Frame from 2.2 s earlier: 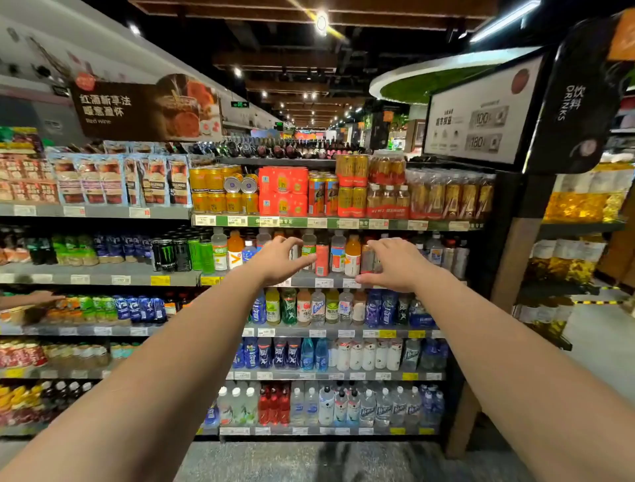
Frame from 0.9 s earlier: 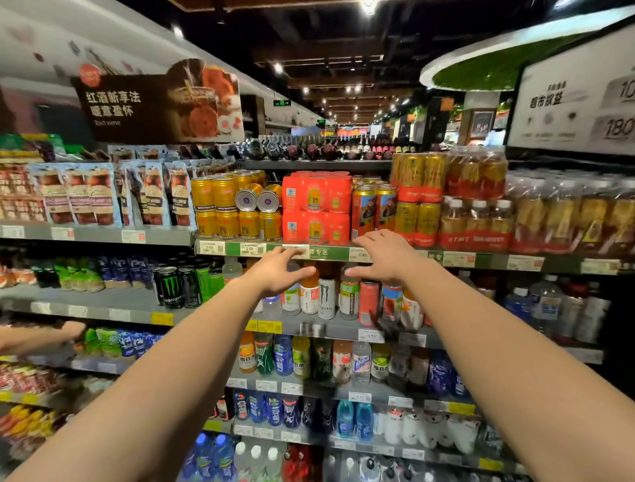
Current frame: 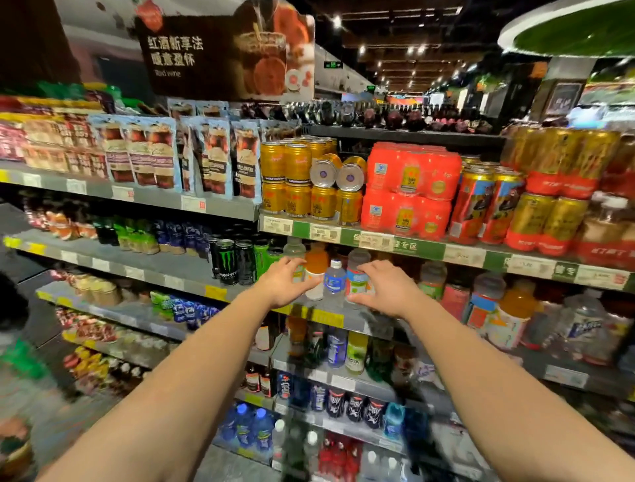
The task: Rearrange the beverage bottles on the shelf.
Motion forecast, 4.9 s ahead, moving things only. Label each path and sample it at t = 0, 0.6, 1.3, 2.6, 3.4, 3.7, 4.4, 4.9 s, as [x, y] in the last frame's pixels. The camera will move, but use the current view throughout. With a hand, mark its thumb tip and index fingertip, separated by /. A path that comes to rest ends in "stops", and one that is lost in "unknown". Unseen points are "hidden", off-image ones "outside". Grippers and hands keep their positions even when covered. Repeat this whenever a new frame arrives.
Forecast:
green-label vitamin water bottle: [295, 257] [295, 257] [293, 262] [292, 273] [296, 284] [332, 291] [393, 281] [408, 285]
white Monster can: [399, 293] [399, 293] [399, 293] [394, 291] [397, 294] [422, 305] [469, 335] [458, 336]
left hand: [322, 279]/[306, 262] [289, 291]/[282, 278] [301, 268]/[280, 244] [306, 277]/[291, 261] [300, 283]/[288, 273] [336, 290]/[326, 277] [410, 287]/[394, 275] [417, 284]/[395, 273]
right hand: [347, 296]/[359, 265] [308, 295]/[332, 280] [321, 277]/[342, 268] [387, 279]/[399, 280] [379, 287]/[397, 288] [407, 289]/[440, 294] [463, 332]/[480, 320] [448, 337]/[465, 322]

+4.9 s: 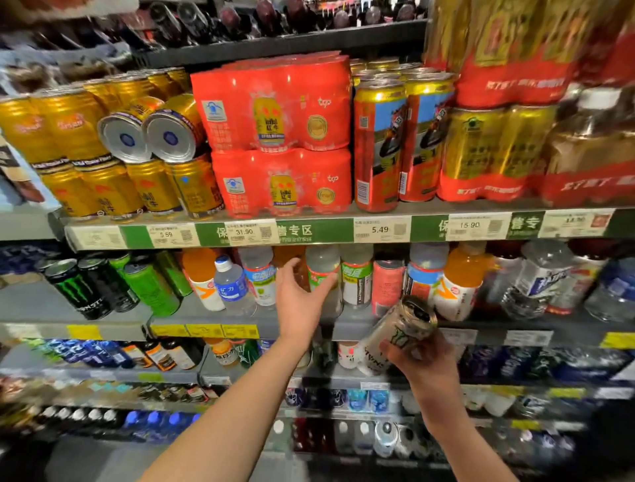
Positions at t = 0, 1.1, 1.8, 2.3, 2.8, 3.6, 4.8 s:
white Monster can: [395, 336] [122, 293] [120, 288] [143, 280] [138, 278] [135, 282] [187, 314]
small blue Pocari Sweat bottle: [232, 286] [232, 280] [244, 280] [252, 280] [248, 285] [246, 288] [503, 342]
left hand: [333, 275]/[303, 262] [172, 302]/[153, 301] [177, 298]/[153, 290] [187, 288]/[167, 281] [182, 281]/[167, 280] [183, 294]/[158, 291] [459, 356]/[440, 332]
right hand: [375, 355]/[399, 321] [182, 285]/[192, 272] [180, 271]/[192, 275] [206, 280]/[240, 268] [197, 284]/[231, 275] [203, 293]/[221, 284] [478, 346]/[513, 334]

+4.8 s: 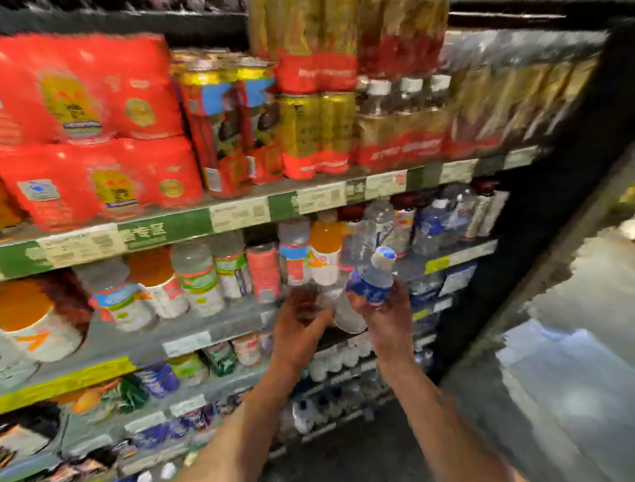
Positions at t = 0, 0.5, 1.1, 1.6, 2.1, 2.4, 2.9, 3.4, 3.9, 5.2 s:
small blue Pocari Sweat bottle: [367, 288] [480, 273] [537, 249] [549, 250] [550, 247] [550, 239] [503, 205] [486, 209] [491, 210] [493, 210]
white Monster can: [493, 213] [493, 213] [493, 213] [495, 200] [494, 220] [500, 221] [463, 228] [452, 235] [456, 240] [415, 253]
left hand: [335, 307]/[319, 294] [459, 263]/[444, 252] [513, 225]/[500, 210] [517, 209]/[503, 190] [521, 218]/[501, 199] [522, 216]/[505, 208] [489, 207]/[441, 218] [469, 219]/[436, 220] [474, 225]/[449, 228] [430, 236]/[407, 235]
right hand: [346, 294]/[369, 278] [471, 275]/[492, 259] [527, 252]/[550, 236] [556, 247]/[554, 237] [552, 251]/[565, 228] [558, 241]/[559, 225] [506, 210]/[514, 195] [488, 216]/[493, 201] [496, 222]/[509, 203] [477, 218]/[496, 202]

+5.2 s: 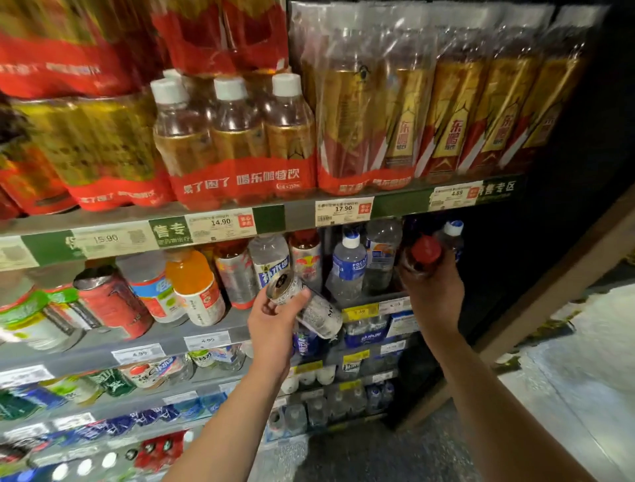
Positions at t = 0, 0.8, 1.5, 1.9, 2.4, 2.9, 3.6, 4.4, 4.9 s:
white Monster can: [306, 304] [277, 327] [272, 320] [268, 322] [269, 327] [221, 326] [170, 336] [318, 313] [341, 312]
red-capped silver-label bottle: [419, 258] [360, 283] [332, 267] stops
clear electrolyte drink bottle with blue-yellow label: [271, 260] [271, 260] [271, 260] [271, 260] [271, 260] [271, 260] [259, 276] [437, 279] [437, 252]
left hand: [308, 291]/[291, 282] [274, 312]/[258, 304] [274, 301]/[254, 292] [268, 306]/[250, 294] [268, 310]/[252, 302] [222, 306]/[206, 298] [177, 329]/[170, 311] [329, 299]/[309, 285] [344, 297]/[326, 287]
right hand: [397, 267]/[428, 248] [341, 295]/[363, 265] [313, 276]/[336, 248] [315, 273]/[345, 252] [316, 275]/[344, 247] [248, 279]/[284, 253] [231, 276]/[281, 259] [421, 285]/[464, 274] [415, 257]/[444, 246]

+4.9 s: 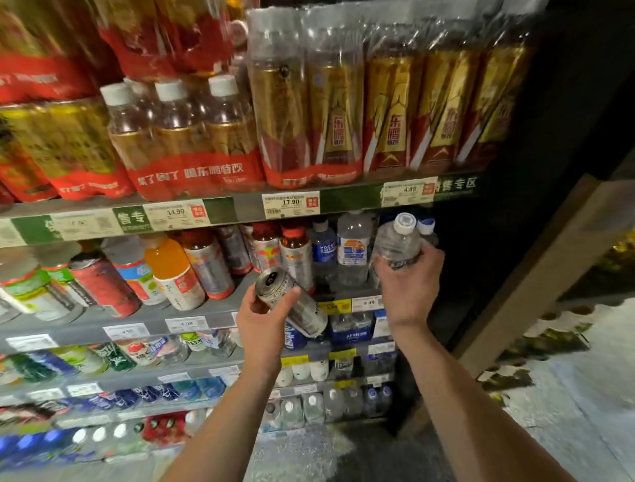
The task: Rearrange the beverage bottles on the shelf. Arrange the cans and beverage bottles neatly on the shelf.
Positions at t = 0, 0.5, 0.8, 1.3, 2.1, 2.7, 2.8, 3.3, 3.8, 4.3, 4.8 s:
white Monster can: [293, 302] [293, 301] [295, 300] [222, 320] outside outside outside outside outside outside outside
left hand: [296, 288]/[279, 277] [296, 286]/[282, 277] [299, 286]/[285, 277] [229, 318]/[214, 302] outside outside outside outside outside outside outside
right hand: [376, 253]/[408, 244] [367, 242]/[406, 233] [378, 250]/[414, 240] [227, 353]/[239, 299] outside outside outside outside outside outside outside

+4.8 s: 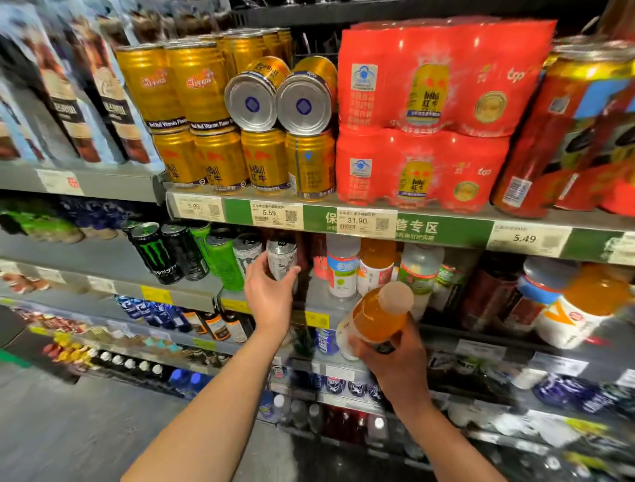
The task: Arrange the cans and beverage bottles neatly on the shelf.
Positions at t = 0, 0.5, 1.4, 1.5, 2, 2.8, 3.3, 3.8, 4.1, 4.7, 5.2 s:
orange vitamin water bottle: [374, 320] [371, 319] [406, 328] [407, 328] [345, 282] [311, 266] stops
blue-label vitamin water bottle: [342, 265] [342, 265] [339, 264] [332, 266] [262, 293] [235, 298] [308, 312] [450, 336] [488, 344] [468, 350] [471, 346]
orange vitamin water bottle: [582, 307] [582, 307] [582, 307] [582, 307] [582, 307] [582, 307] [582, 307] [582, 307] [583, 296] [582, 296] [606, 325]
left hand: [297, 265]/[266, 255] [292, 268]/[261, 259] [360, 275]/[330, 261] [355, 283]/[325, 264] [287, 312]/[259, 292] [256, 314]/[234, 293] [328, 337]/[307, 298] [477, 368]/[448, 334] [523, 379]/[483, 342] [502, 374]/[470, 347] [503, 380]/[472, 337]
right hand: [349, 345]/[374, 311] [348, 344]/[369, 313] [379, 349]/[405, 322] [382, 348]/[407, 320] [322, 303]/[340, 282] [290, 279]/[308, 261] [364, 310]/[378, 298] [554, 322]/[591, 322] [561, 312]/[600, 304] [560, 312]/[593, 309] [576, 330]/[629, 328]

